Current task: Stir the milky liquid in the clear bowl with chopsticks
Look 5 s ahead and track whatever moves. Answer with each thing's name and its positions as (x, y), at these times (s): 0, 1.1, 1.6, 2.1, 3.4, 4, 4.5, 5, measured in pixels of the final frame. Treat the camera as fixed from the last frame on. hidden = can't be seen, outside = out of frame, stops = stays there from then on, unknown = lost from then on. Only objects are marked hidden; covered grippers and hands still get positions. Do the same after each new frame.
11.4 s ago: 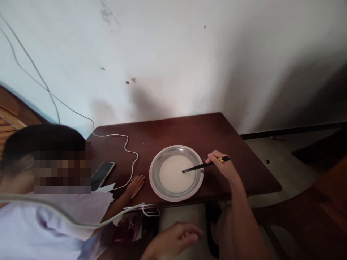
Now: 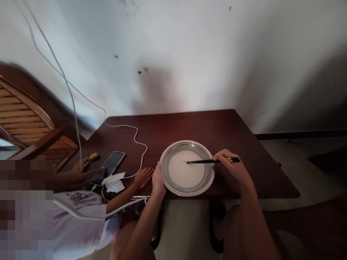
pair of black chopsticks: (213, 161) (216, 163) (209, 165) (218, 165) (218, 163) (219, 163) (207, 165) (217, 161)

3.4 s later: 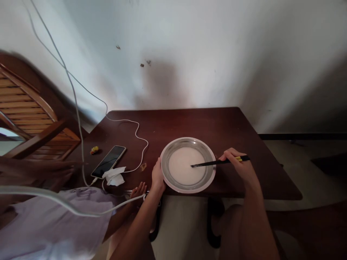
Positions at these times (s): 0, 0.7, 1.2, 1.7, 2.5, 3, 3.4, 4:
pair of black chopsticks: (220, 162) (221, 161) (208, 163) (219, 159) (216, 164) (217, 158) stops

